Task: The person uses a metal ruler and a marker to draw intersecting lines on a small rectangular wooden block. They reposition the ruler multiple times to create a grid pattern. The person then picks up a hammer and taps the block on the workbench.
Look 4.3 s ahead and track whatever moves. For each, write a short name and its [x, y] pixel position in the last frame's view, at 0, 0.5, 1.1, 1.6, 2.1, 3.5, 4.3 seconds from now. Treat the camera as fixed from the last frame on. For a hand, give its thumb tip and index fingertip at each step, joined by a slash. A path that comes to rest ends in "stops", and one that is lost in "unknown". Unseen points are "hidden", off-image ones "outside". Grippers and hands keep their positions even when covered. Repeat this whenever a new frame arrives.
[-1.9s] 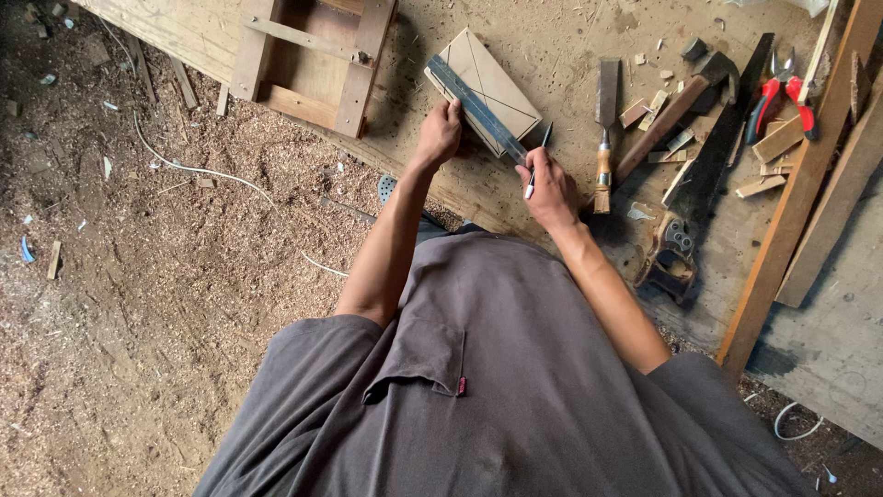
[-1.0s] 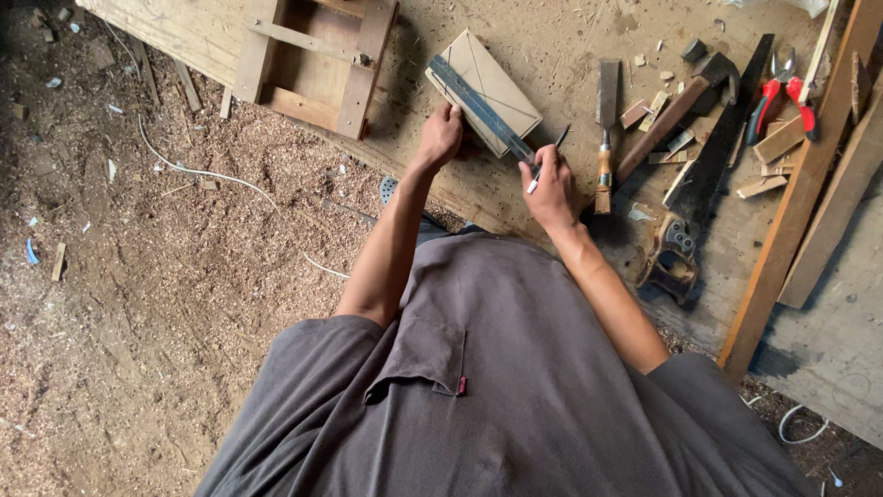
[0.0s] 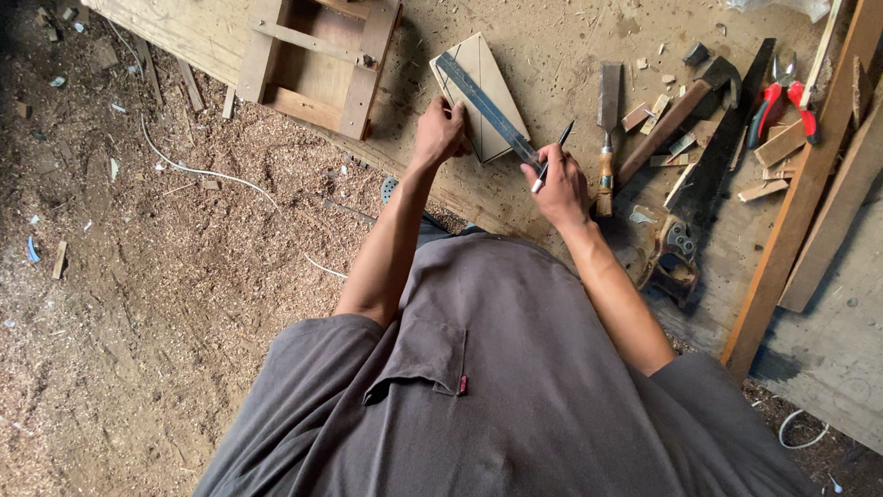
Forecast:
black marker with white end: [552, 157] [540, 169] [548, 157] [562, 150] [558, 146] [557, 141] [514, 38]
left hand: [461, 101]/[454, 113] [449, 102]/[452, 103] [451, 102]/[454, 106] [444, 93]/[425, 92] [463, 125]/[443, 117] [497, 113]/[453, 58] [498, 133]/[463, 39]
right hand: [526, 169]/[544, 159] [517, 177]/[530, 170] [524, 169]/[538, 159] [539, 150]/[549, 143] [531, 144]/[546, 132] [548, 129]/[553, 111] [498, 35]/[493, 34]

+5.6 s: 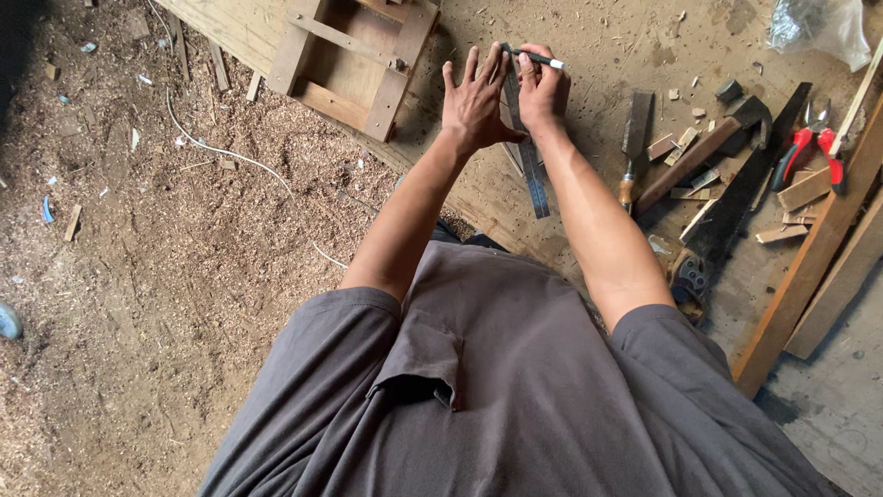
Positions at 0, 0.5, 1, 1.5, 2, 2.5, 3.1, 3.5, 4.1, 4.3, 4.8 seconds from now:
black marker with white end: [534, 57] [534, 55] [542, 78] [536, 88] [528, 38] [543, 80] [554, 134] [558, 147] [559, 161] [558, 161] [551, 125]
right hand: [521, 53]/[521, 50] [520, 51]/[518, 50] [527, 78]/[528, 74] [527, 83]/[525, 91] [517, 41]/[516, 40] [530, 80]/[528, 86] [541, 135]/[541, 131] [545, 149]/[543, 146] [544, 162]/[545, 158] [546, 162]/[546, 158] [540, 128]/[539, 125]

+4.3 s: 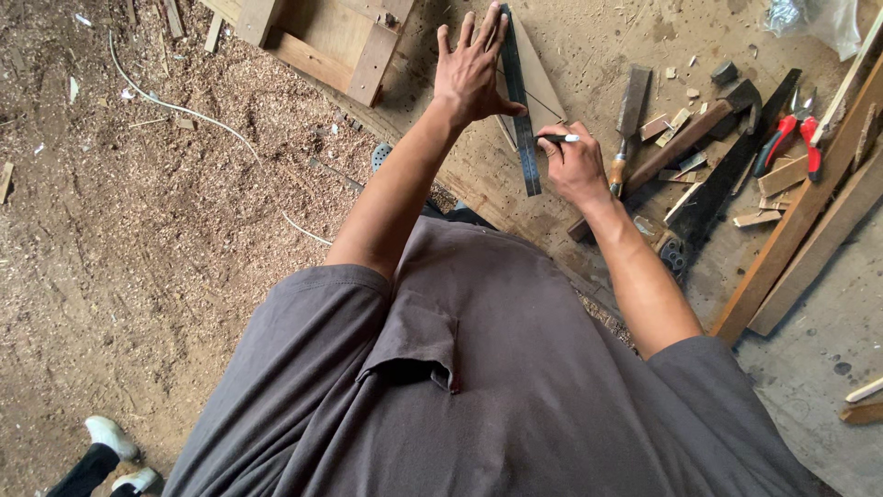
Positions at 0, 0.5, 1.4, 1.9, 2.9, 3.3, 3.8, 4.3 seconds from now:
metal ruler: [519, 99] [519, 100] [520, 100] [518, 105] [561, 87] [531, 121] [516, 115] [504, 117]
black marker with white end: [556, 138] [550, 99] [532, 6] [570, 89] [584, 178] [562, 192] [529, 198] [525, 196]
left hand: [522, 120]/[502, 11] [521, 120]/[501, 11] [523, 119]/[501, 13] [520, 124]/[499, 14] [495, 119]/[489, 123] [471, 94]/[469, 65] [476, 116]/[472, 75] [483, 116]/[472, 78]
right hand: [543, 139]/[543, 135] [538, 102]/[537, 98] [519, 9]/[518, 12] [566, 70]/[569, 53] [579, 170]/[586, 162] [556, 190]/[564, 179] [512, 194]/[525, 180] [510, 194]/[521, 183]

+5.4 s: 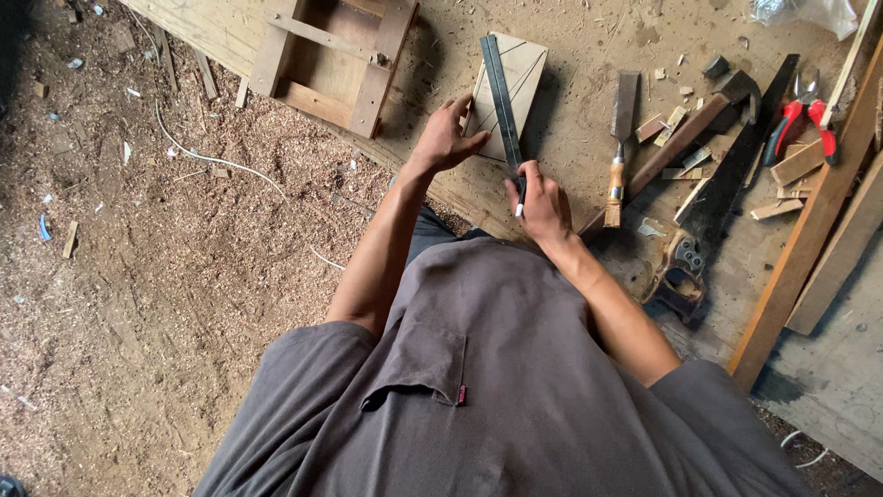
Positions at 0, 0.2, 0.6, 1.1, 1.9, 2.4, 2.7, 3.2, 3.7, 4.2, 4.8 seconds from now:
black marker with white end: [521, 192] [529, 188] [557, 169] [562, 140] [540, 135] [533, 109] [522, 66] [511, 25] [508, 32] [523, 86] [535, 136]
left hand: [488, 134]/[470, 92] [501, 135]/[472, 69] [507, 152]/[482, 56] [507, 153]/[483, 57] [507, 150]/[483, 56] [508, 149]/[482, 55] [502, 143]/[484, 59] [487, 101]/[495, 53] [508, 151]/[484, 60] stops
right hand: [508, 180]/[519, 174] [514, 177]/[528, 174] [548, 159]/[553, 153] [545, 139]/[547, 130] [524, 136]/[525, 133] [517, 114]/[518, 112] [508, 76]/[511, 74] [498, 33]/[497, 40] [496, 36]/[496, 40] [512, 91]/[510, 91] [522, 139]/[522, 135]

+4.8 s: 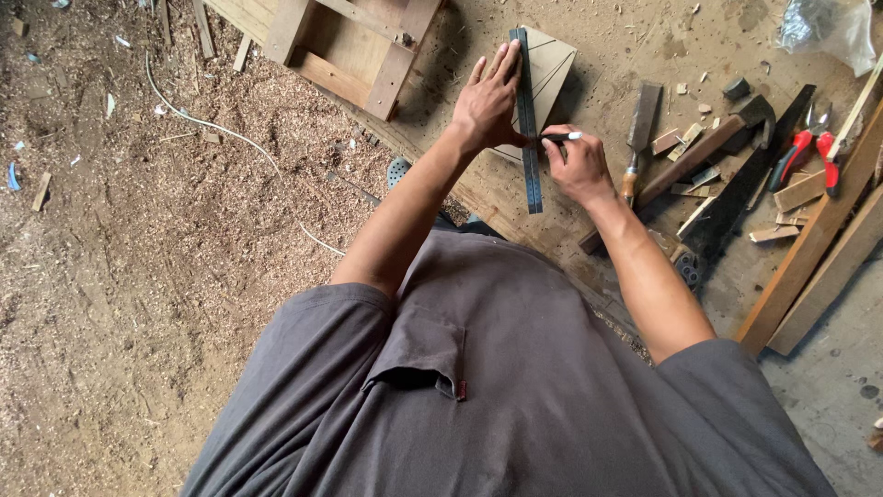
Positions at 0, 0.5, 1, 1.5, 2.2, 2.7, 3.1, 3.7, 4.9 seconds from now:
rectangular wooden block with drawn lines: [528, 94] [528, 94] [528, 94] [528, 94] [528, 94] [533, 113] [527, 111] [534, 110] [543, 120]
metal ruler: [526, 120] [523, 122] [525, 119] [528, 117] [524, 122] [579, 119] [593, 124] [573, 127] [558, 135]
black marker with white end: [559, 137] [553, 79] [543, 5] [560, 96] [548, 184] [584, 185] [595, 192] [568, 201] [549, 219]
left hand: [530, 152]/[517, 56] [530, 150]/[519, 54] [528, 149]/[515, 54] [529, 149]/[518, 52] [525, 154]/[513, 51] [494, 115]/[487, 115] [497, 118]/[489, 132] [508, 131]/[505, 149] [519, 143]/[513, 159]
right hand: [545, 138]/[545, 135] [538, 86]/[535, 92] [530, 16]/[529, 29] [545, 100]/[543, 98] [543, 166]/[543, 162] [562, 183]/[584, 177] [578, 180]/[595, 183] [549, 196]/[565, 194] [537, 208]/[550, 209]

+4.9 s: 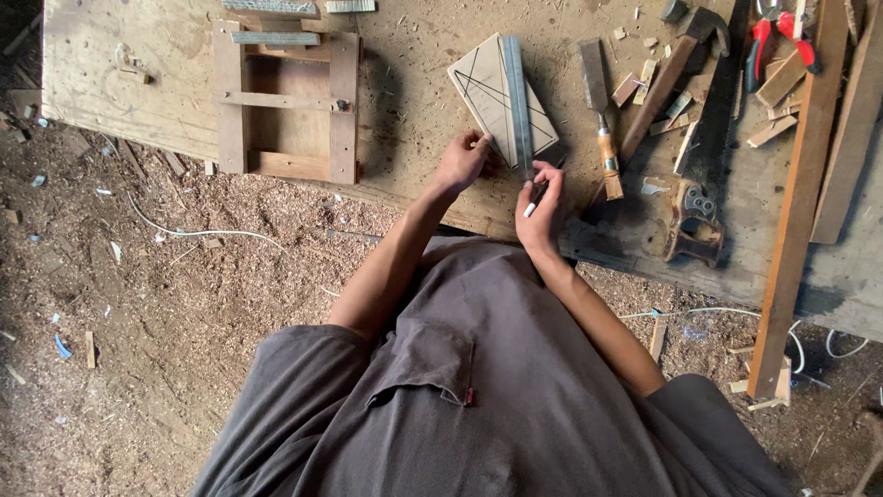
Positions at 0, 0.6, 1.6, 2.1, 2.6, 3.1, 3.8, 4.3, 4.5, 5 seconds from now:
rectangular wooden block with drawn lines: [502, 104] [500, 103] [483, 96] [491, 96] [492, 96] [491, 95] [483, 93] [492, 141] stops
metal ruler: [519, 110] [525, 101] [542, 100] [539, 103] [536, 101] [546, 95] [539, 93] [547, 86] [526, 92] [517, 90]
black marker with white end: [544, 189] [552, 184] [563, 179] [558, 179] [559, 175] [573, 165] [569, 160] [568, 163] [562, 161] [561, 147]
left hand: [489, 134]/[491, 149] [489, 135]/[491, 151] [491, 133]/[485, 140] [493, 149]/[495, 120] [500, 144]/[497, 110] [504, 143]/[497, 109] [498, 149]/[499, 65] [515, 138]/[452, 68] [515, 139]/[453, 73] [499, 138]/[459, 71]
right hand: [528, 184]/[540, 179] [537, 169]/[550, 168] [544, 169]/[558, 170] [536, 170]/[556, 169] [537, 168]/[554, 166] [550, 158]/[567, 156] [538, 161]/[564, 154] [543, 158]/[567, 156] [537, 158]/[559, 154] [539, 148]/[557, 140]

